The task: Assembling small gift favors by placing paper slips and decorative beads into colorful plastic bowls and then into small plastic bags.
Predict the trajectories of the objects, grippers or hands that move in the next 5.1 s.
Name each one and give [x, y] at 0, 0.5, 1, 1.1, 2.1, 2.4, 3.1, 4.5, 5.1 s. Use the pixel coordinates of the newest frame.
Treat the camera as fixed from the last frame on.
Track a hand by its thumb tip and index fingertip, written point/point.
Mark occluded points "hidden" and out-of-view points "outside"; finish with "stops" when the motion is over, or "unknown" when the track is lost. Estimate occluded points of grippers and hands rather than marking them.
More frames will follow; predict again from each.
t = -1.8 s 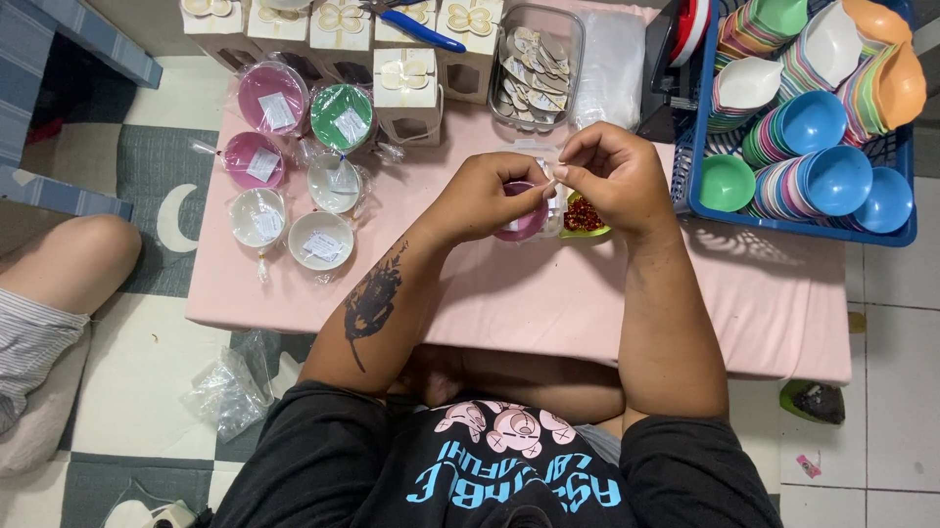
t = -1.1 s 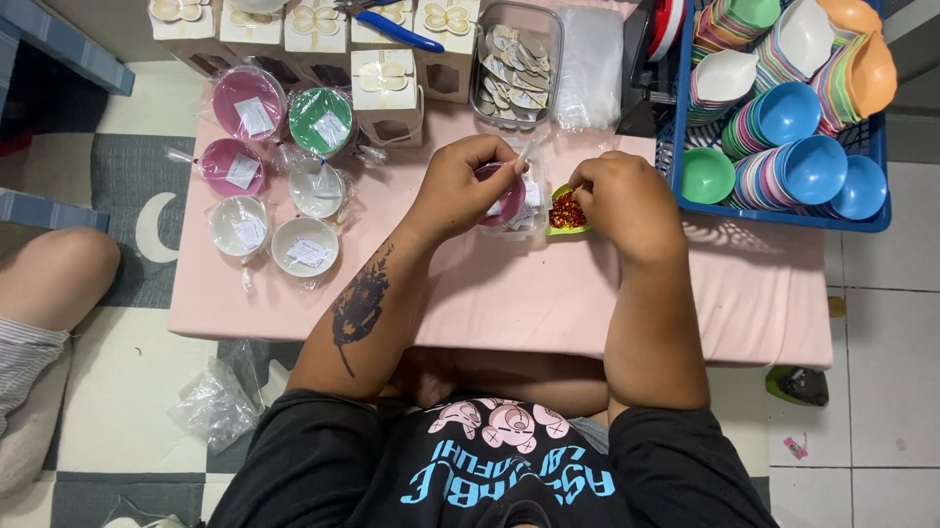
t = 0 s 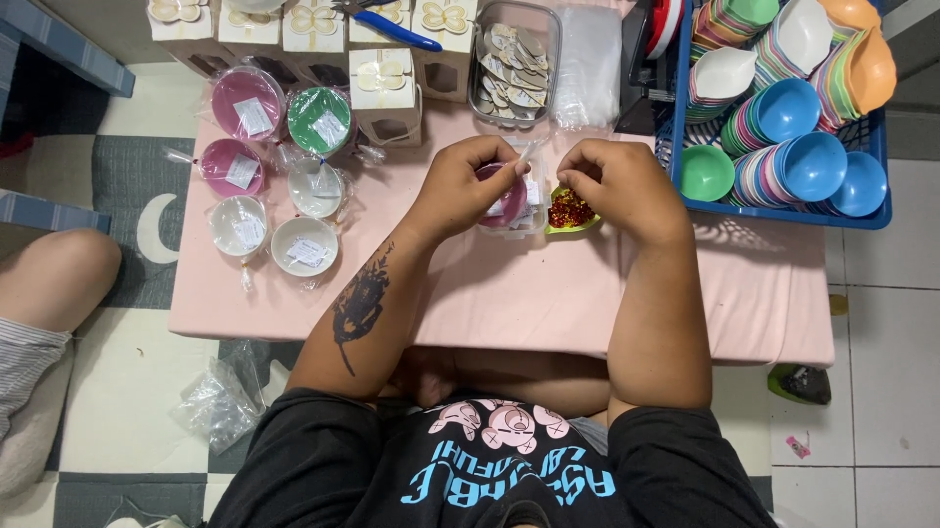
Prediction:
red metallic twist tie: [560, 182] [541, 160] [525, 159] [526, 157] [526, 166] [521, 171] [525, 167] [524, 167] [528, 160]
left hand: [519, 170]/[521, 176] [522, 166]/[529, 171] [517, 164]/[526, 164] [516, 161]/[525, 163] [515, 164]/[522, 169] [516, 170]/[522, 176] [518, 171]/[527, 177] [514, 171]/[518, 180] [520, 167]/[526, 156]
right hand: [567, 174]/[563, 167] [555, 158]/[556, 149] [531, 164]/[538, 153] [531, 163]/[542, 149] [529, 165]/[531, 127] [524, 167]/[526, 130] [529, 177]/[531, 151] [529, 168]/[527, 160] [536, 152]/[535, 147]

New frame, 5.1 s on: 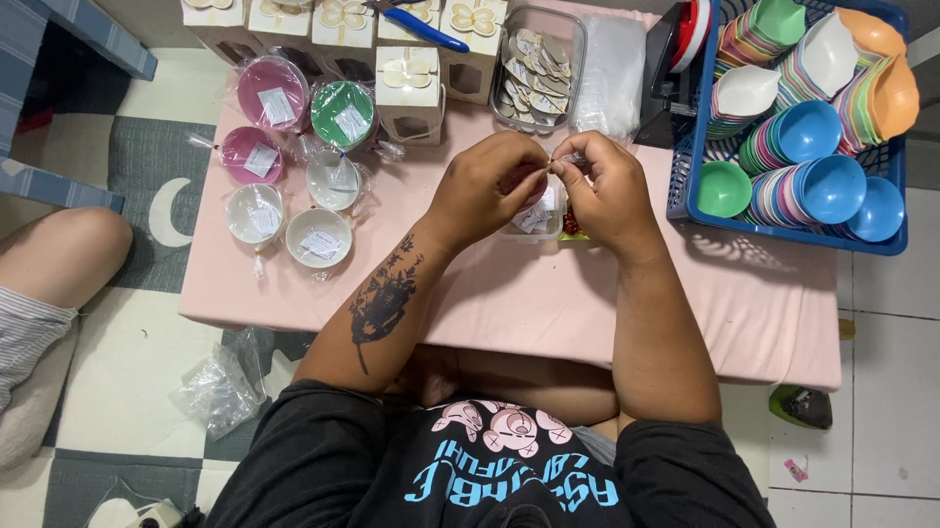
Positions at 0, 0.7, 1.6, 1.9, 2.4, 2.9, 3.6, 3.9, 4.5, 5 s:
pink bowl wrapped in clear plastic: [523, 185] [523, 186] [521, 203] [518, 203] [518, 202] [517, 208] [511, 208] [509, 204] [521, 193] [520, 182]
right hand: [557, 157]/[556, 152] [557, 157]/[558, 151] [550, 165]/[557, 157] [550, 165]/[553, 156] [552, 169]/[555, 147] [557, 178]/[554, 158] [551, 178]/[555, 155] [544, 168]/[553, 155] [551, 154]/[559, 148] [551, 156]/[555, 147]

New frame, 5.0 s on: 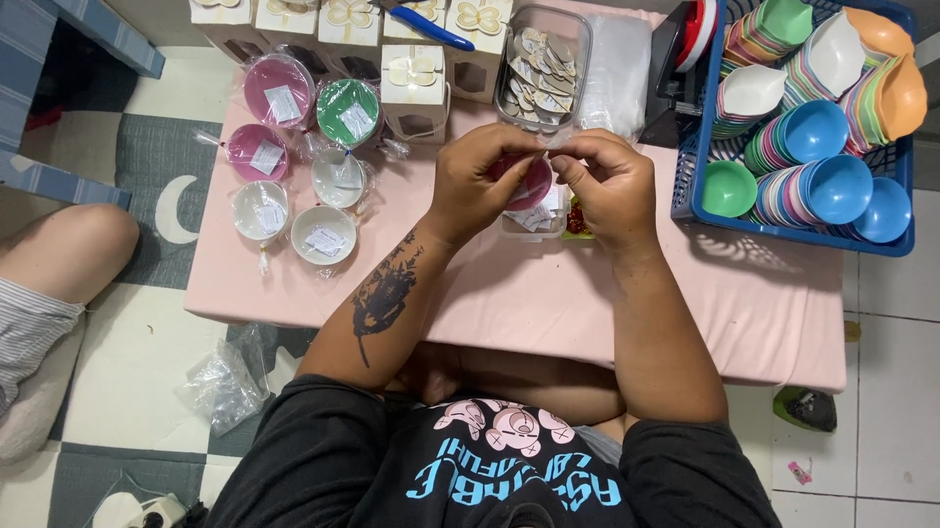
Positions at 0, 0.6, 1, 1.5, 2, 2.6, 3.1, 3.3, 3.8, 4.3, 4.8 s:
pink bowl wrapped in clear plastic: [524, 180] [522, 189] [522, 199] [520, 197] [517, 193] [520, 197] [522, 200] [520, 197] [520, 204] [521, 206] [533, 183]
red metallic twist tie: [546, 153] [548, 162] [552, 173] [551, 170] [548, 166] [551, 165] [551, 165] [549, 166] [550, 163] [548, 168] hidden
left hand: [535, 154]/[544, 145] [537, 155]/[550, 156] [540, 169]/[548, 163] [547, 168]/[551, 155] [543, 168]/[547, 156] [544, 172]/[549, 153] [546, 171]/[546, 159] [541, 174]/[543, 164] [541, 169]/[544, 157] [547, 175]/[548, 156] [550, 185]/[547, 141]
right hand: [555, 154]/[559, 146] [552, 160]/[557, 152] [551, 169]/[558, 162] [549, 172]/[556, 163] [555, 161]/[556, 158] [554, 157]/[556, 161] [555, 157]/[563, 157] [554, 161]/[558, 159] [555, 158]/[556, 149] [548, 164]/[550, 166] [571, 144]/[571, 152]

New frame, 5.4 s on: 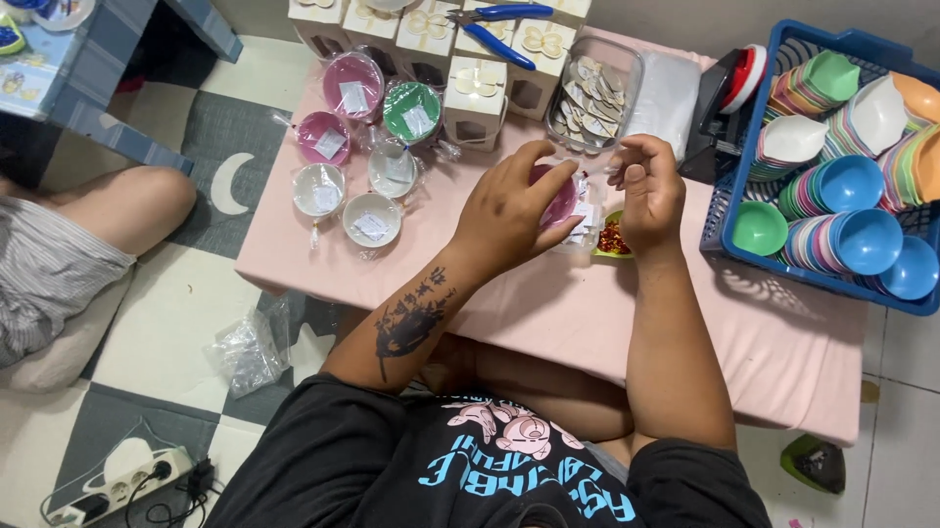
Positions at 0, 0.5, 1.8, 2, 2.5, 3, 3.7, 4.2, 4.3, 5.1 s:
pink bowl wrapped in clear plastic: [552, 195] [329, 160] [324, 142] stops
small clear plastic bag: hidden hidden hidden [655, 104] [655, 104] [655, 104] [651, 117] [652, 118] [645, 126] [591, 149]
left hand: [577, 213]/[573, 163] [359, 179]/[343, 124] [576, 152]/[576, 147] [589, 177]/[591, 175] [586, 188]/[587, 185] [580, 182]/[582, 180] [582, 184]/[581, 183] [581, 185]/[581, 184] [580, 183]/[580, 182] [567, 151]/[552, 118]
right hand: [638, 162]/[625, 144] [602, 167]/[598, 150] [659, 174]/[642, 170] [639, 186]/[638, 165] [622, 193]/[648, 147] [630, 177]/[648, 148] [636, 169]/[639, 164] [633, 172]/[636, 174] [644, 163]/[642, 165] [627, 145]/[661, 139]

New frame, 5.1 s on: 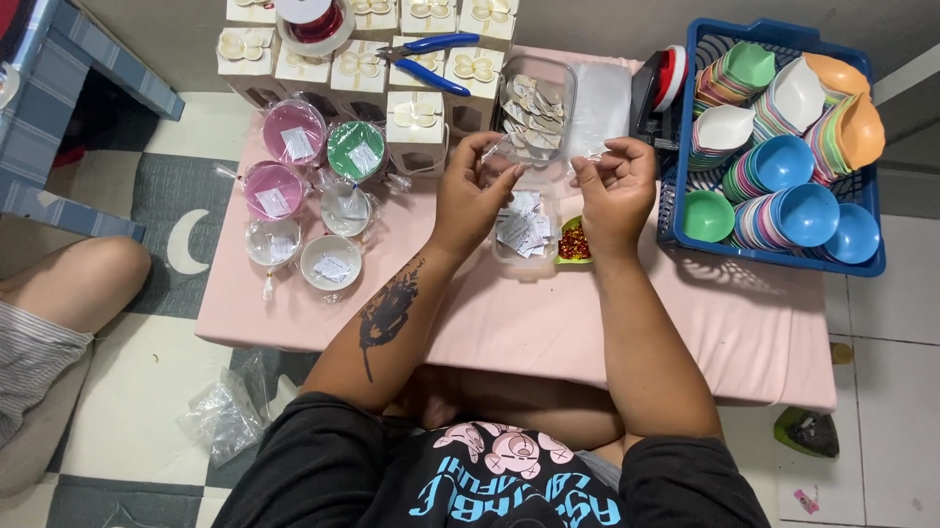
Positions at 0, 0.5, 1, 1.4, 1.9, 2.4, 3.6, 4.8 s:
small clear plastic bag: [540, 164] [530, 155] [533, 154] [529, 154] [526, 156] [515, 151] [492, 164] [481, 156]
left hand: [520, 168]/[501, 138] [492, 150]/[500, 148] [489, 148]/[497, 142] [490, 151]/[502, 142] [481, 143]/[495, 135] [466, 139]/[477, 116] [471, 145]/[495, 115] [477, 153]/[485, 115]
right hand: [578, 155]/[610, 146] [580, 153]/[575, 143] [591, 159]/[585, 143] [567, 177]/[557, 161] [570, 187]/[551, 159] [571, 187]/[544, 147] [487, 244]/[480, 188] [564, 213]/[554, 193]

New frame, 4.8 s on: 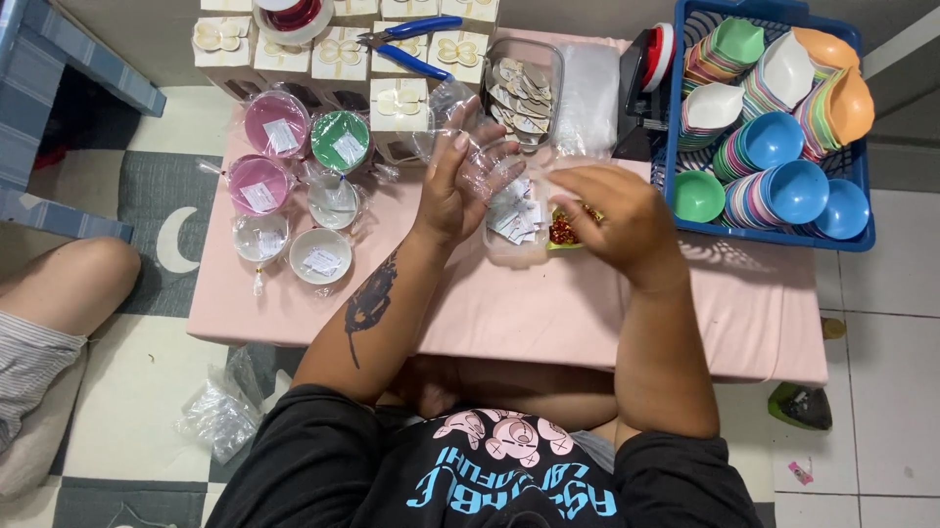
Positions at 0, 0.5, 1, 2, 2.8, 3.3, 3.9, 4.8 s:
small clear plastic bag: [467, 142] [475, 140] [476, 143] [462, 135] [476, 134] [481, 139] [523, 135] [518, 148]
small green plastic bowl: [698, 197] [698, 197] [698, 198] [541, 178] [506, 156] [500, 151] [520, 139] [510, 152]
left hand: [463, 139]/[470, 100] [482, 144]/[488, 105] [485, 149]/[492, 110] [454, 141]/[444, 94] [506, 164]/[465, 96] [503, 154]/[482, 101] [496, 148]/[494, 108] [479, 137]/[487, 110]
right hand: [553, 198]/[542, 177] [720, 181]/[696, 178] [733, 177]/[698, 177] [566, 175]/[559, 171] [534, 164]/[541, 150] [549, 157]/[562, 148] [559, 151]/[596, 141] [552, 156]/[569, 169]

